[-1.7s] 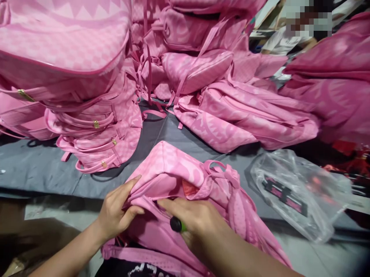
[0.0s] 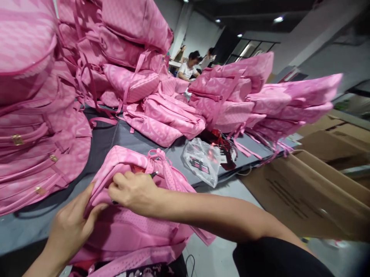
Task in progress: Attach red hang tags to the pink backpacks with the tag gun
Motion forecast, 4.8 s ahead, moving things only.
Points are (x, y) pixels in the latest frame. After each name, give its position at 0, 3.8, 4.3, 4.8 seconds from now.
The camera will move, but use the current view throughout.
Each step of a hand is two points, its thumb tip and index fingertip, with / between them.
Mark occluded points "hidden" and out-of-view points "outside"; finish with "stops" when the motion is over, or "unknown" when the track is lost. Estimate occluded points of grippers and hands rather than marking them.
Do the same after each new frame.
pink patterned backpack: (139, 215) hidden outside hidden
green pen with black end: (147, 177) hidden (55, 39) outside

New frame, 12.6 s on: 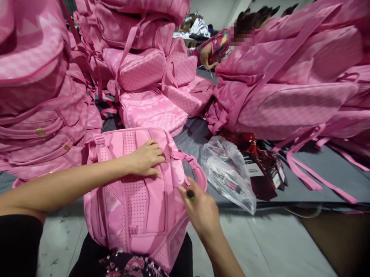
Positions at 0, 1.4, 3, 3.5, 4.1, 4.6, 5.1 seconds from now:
pink patterned backpack: (138, 194) (129, 178) (128, 170) (127, 174) (151, 247) (158, 231) (164, 224)
green pen with black end: (190, 194) (181, 186) (179, 181) (171, 186) (189, 251) (179, 235) (189, 211)
left hand: (162, 176)/(159, 163) (158, 176)/(156, 177) (162, 175)/(161, 176) (155, 175)/(156, 174) (155, 204)/(161, 205) (153, 167)/(172, 144) (161, 185)/(184, 152)
right hand: (183, 187)/(186, 181) (169, 178)/(170, 180) (170, 176)/(170, 182) (169, 184)/(167, 187) (176, 238)/(166, 219) (169, 214)/(167, 207) (179, 200)/(179, 189)

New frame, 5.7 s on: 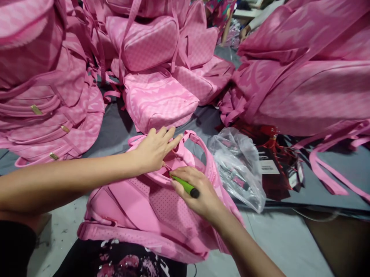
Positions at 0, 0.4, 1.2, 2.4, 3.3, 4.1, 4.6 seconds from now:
pink patterned backpack: (159, 204) (162, 199) (162, 199) (160, 210) (159, 195) (151, 193) (150, 193)
green pen with black end: (185, 186) (187, 188) (180, 180) (158, 184) (160, 177) (143, 169) (140, 168)
left hand: (168, 165)/(183, 135) (168, 159)/(181, 135) (168, 155)/(180, 135) (125, 162)/(152, 128) (124, 153)/(142, 125) (125, 151)/(143, 126) (126, 150)/(143, 126)
right hand: (176, 184)/(171, 178) (178, 181)/(174, 175) (172, 173)/(170, 170) (149, 176)/(147, 173) (152, 171)/(151, 169) (135, 166)/(134, 159) (135, 167)/(132, 158)

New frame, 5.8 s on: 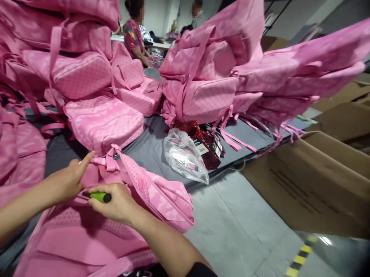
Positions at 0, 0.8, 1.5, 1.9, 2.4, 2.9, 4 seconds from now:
pink patterned backpack: (104, 223) (121, 212) (112, 227) (105, 228) (105, 228) (102, 241) (105, 233)
green pen with black end: (98, 197) (188, 163) (161, 188) (140, 193) (120, 196) (113, 198) (126, 181)
black and pink card: hidden hidden (139, 176) (106, 194) (90, 205) (103, 198) hidden
left hand: (82, 180)/(90, 155) (79, 185)/(92, 156) (105, 175)/(107, 154) (106, 196)/(107, 194) (82, 212)/(83, 202) (79, 215)/(68, 191) (70, 216)/(66, 193)
right hand: (88, 204)/(84, 194) (190, 166)/(186, 164) (153, 180)/(139, 185) (122, 192)/(115, 190) (111, 193)/(104, 198) (116, 195)/(109, 199) (96, 205)/(97, 203)

